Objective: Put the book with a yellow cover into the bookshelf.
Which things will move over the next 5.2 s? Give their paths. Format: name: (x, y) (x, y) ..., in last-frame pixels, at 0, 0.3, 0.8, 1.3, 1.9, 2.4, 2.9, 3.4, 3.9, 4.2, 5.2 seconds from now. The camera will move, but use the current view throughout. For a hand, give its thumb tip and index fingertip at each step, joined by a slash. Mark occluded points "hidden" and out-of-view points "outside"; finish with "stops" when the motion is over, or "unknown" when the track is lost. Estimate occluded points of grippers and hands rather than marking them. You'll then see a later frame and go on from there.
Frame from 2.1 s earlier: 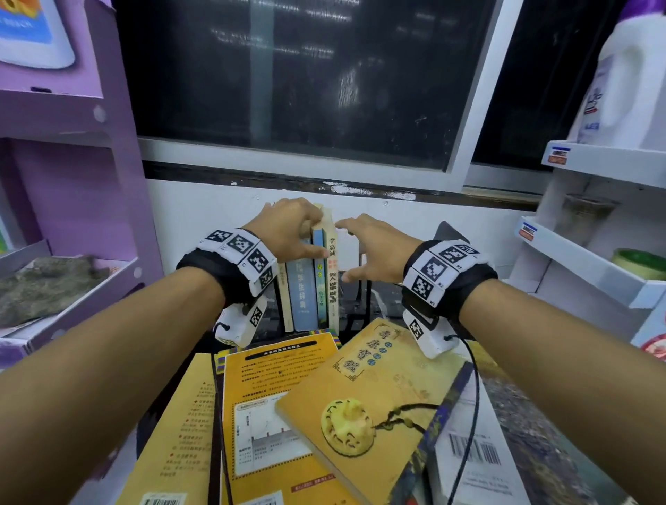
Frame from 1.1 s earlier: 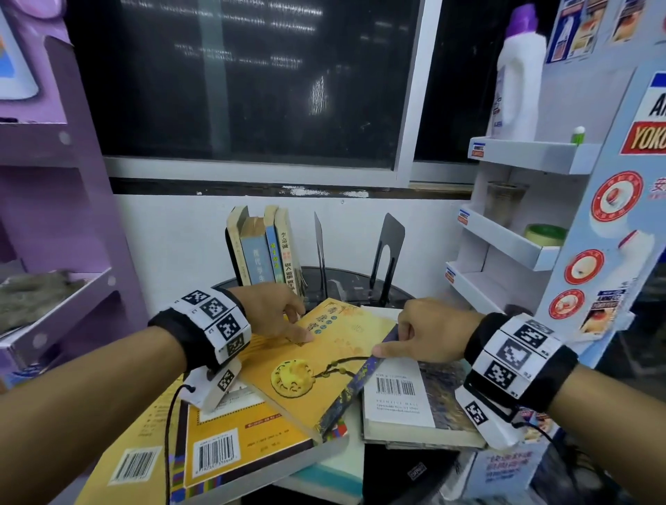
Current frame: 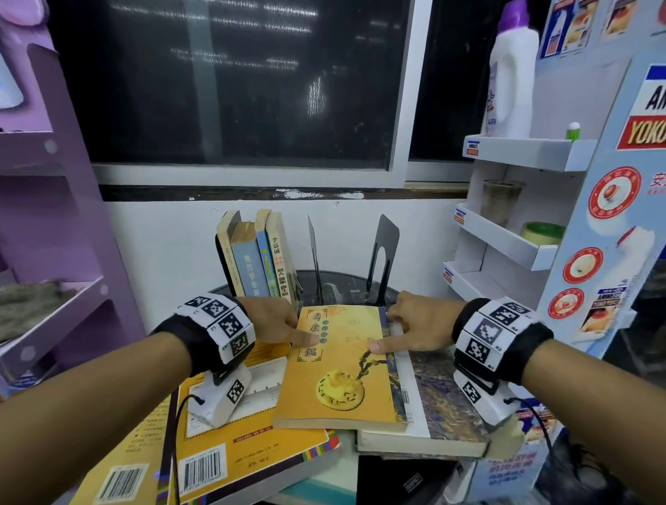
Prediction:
yellow book with pendant picture: (341, 367) (340, 359) (342, 301) (343, 283) (331, 271) (312, 256) (302, 255) (292, 251) (285, 252) (285, 253) (288, 266)
left hand: (321, 337)/(291, 348) (311, 332)/(302, 325) (307, 278)/(300, 262) (305, 263)/(297, 245) (290, 256)/(287, 223) (275, 261)/(271, 212) (277, 257)/(274, 226) (277, 257)/(274, 225) (275, 258)/(269, 225) (275, 257)/(265, 234) (275, 258)/(267, 229)
right hand: (368, 344)/(398, 347) (372, 348)/(377, 344) (372, 296)/(385, 262) (372, 273)/(376, 241) (352, 260)/(361, 231) (317, 242)/(336, 219) (308, 239)/(323, 217) (293, 234)/(306, 214) (281, 244)/(295, 227) (281, 249)/(292, 233) (281, 271)/(294, 251)

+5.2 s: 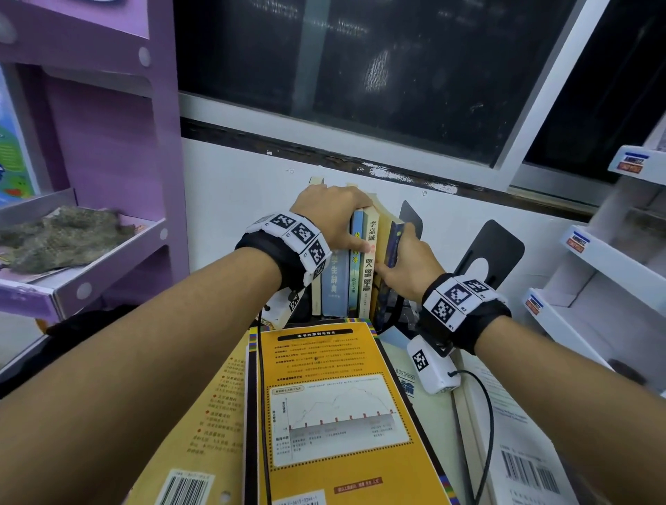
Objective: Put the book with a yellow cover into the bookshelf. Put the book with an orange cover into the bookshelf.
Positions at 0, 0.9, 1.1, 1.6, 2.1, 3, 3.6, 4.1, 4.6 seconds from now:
yellow book with pendant picture: (383, 258) (382, 262) (381, 262) (402, 266) stops
orange book with multicolored border: (338, 419) (338, 419) (338, 419) (338, 419) (336, 425) (333, 417) (335, 411) (343, 400) (376, 295)
left hand: (373, 246)/(366, 208) (373, 246)/(366, 209) (371, 248)/(363, 216) (349, 271)/(339, 234) (295, 383)/(263, 368) (299, 386)/(292, 364) (292, 378)/(278, 373) (294, 350)/(289, 323) (325, 264)/(342, 222)
right hand: (373, 263)/(391, 242) (370, 277)/(369, 238) (371, 277)/(377, 231) (375, 302)/(386, 271) (370, 403)/(374, 380) (384, 421)/(387, 392) (386, 393)/(419, 372) (401, 381)/(393, 368) (433, 290)/(451, 257)

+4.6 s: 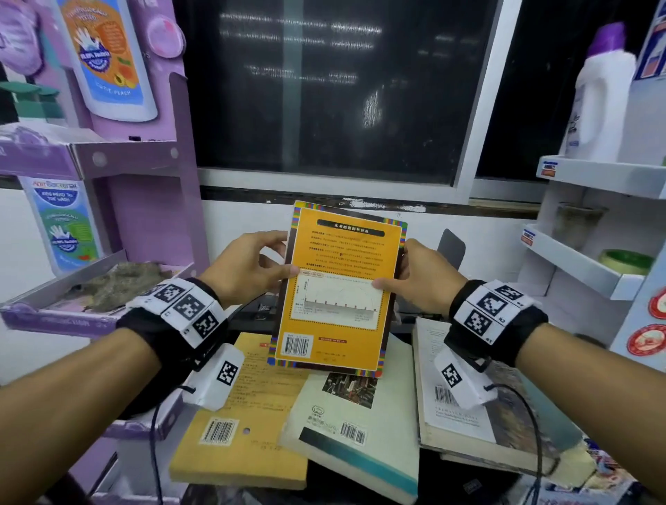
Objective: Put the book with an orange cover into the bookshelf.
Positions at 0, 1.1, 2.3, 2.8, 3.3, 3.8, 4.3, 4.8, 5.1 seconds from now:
orange book with multicolored border: (337, 289) (341, 293) (400, 260) (396, 259) (393, 262) (374, 246) (370, 254) (365, 260) (364, 262)
left hand: (296, 271)/(305, 243) (301, 272)/(311, 246) (351, 264)/(344, 237) (352, 264)/(345, 231) (352, 265)/(344, 237) (353, 264)/(346, 233) (353, 263)/(345, 230) (353, 265)/(344, 235) (354, 265)/(343, 242)
right hand: (372, 280)/(386, 257) (376, 253)/(388, 234) (418, 220)/(446, 211) (411, 216)/(436, 206) (404, 216)/(429, 206) (374, 201)/(397, 189) (369, 217)/(387, 208) (360, 232)/(378, 226) (359, 237)/(377, 230)

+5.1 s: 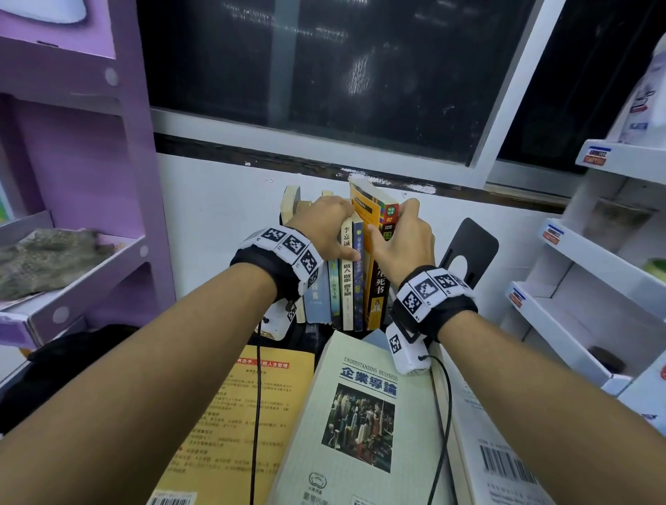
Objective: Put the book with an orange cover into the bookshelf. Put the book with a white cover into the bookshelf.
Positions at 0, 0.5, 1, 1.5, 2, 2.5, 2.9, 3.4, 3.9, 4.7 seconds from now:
orange book with multicolored border: (375, 256) (373, 258) (370, 261) (373, 260) (403, 265) stops
white book with painting on cover: (497, 443) (497, 443) (497, 443) (497, 443) (497, 443) (497, 443) (499, 430) (498, 432) (506, 415) (535, 357)
left hand: (360, 258)/(346, 226) (359, 258)/(345, 226) (359, 258)/(348, 223) (359, 259)/(348, 225) (384, 275)/(367, 222) (456, 349)/(421, 305) (499, 401)/(454, 362) (512, 409)/(459, 371) (492, 378)/(478, 342) (516, 331)/(495, 231)
right hand: (371, 222)/(394, 215) (368, 227)/(382, 192) (372, 250)/(367, 193) (378, 244)/(372, 192) (452, 286)/(446, 244) (542, 370)/(539, 337) (559, 405)/(559, 404) (547, 402)/(523, 389) (568, 393)/(540, 368) (631, 346)/(614, 284)

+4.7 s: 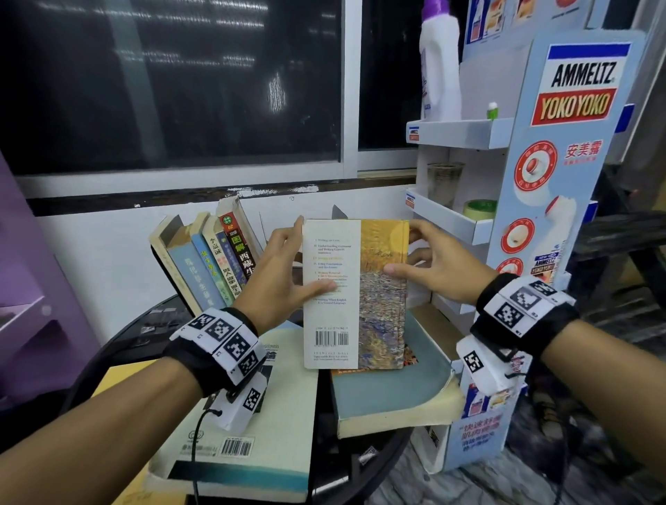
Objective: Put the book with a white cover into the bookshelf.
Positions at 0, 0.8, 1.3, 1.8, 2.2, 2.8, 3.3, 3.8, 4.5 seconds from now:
white book with painting on cover: (355, 295) (345, 286) (302, 250) (312, 243) (308, 240) (293, 247) (292, 245) (288, 251) (283, 254)
left hand: (331, 280)/(301, 212) (316, 271)/(299, 218) (267, 244)/(263, 195) (250, 252)/(237, 198) (247, 255)/(232, 216) (243, 257)/(232, 217) stops
right hand: (387, 266)/(391, 228) (367, 246)/(384, 230) (316, 212)/(344, 199) (315, 204)/(346, 194) (307, 205)/(337, 194) (282, 207)/(311, 198) (282, 210)/(309, 198) (276, 226)/(302, 216) (276, 233)/(277, 210)

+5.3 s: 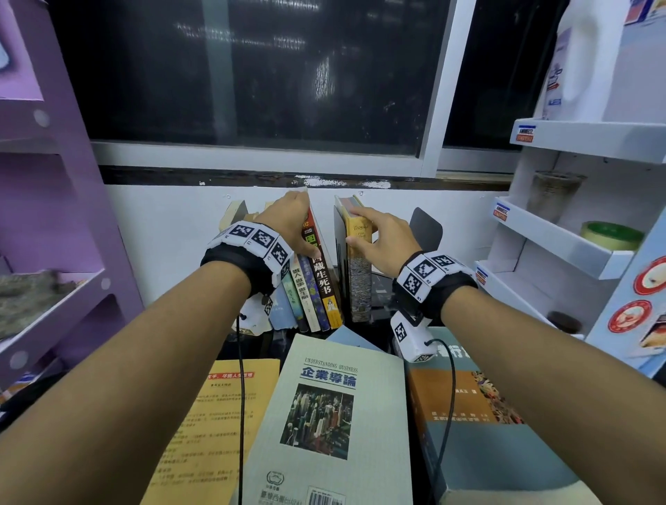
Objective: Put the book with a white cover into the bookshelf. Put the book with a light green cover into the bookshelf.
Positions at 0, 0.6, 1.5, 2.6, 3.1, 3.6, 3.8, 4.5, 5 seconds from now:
white book with painting on cover: (356, 260) (380, 276) (408, 336) stops
light green book with city photo: (328, 425) (328, 425) (325, 435) (316, 425) (319, 429) (317, 428) (318, 426) (319, 366) (329, 313)
left hand: (319, 256)/(308, 207) (322, 257)/(310, 206) (304, 402)/(288, 359) (281, 402)/(254, 397) (299, 408)/(275, 395) (279, 410)/(265, 385) (275, 408)/(264, 378) (270, 347)/(272, 322) (275, 290)/(284, 264)
right hand: (349, 238)/(351, 211) (371, 256)/(369, 221) (392, 427)/(394, 372) (360, 410)/(386, 379) (356, 417)/(358, 391) (351, 425)/(356, 404) (352, 430)/(355, 403) (366, 357)/(360, 301) (385, 301)/(395, 254)

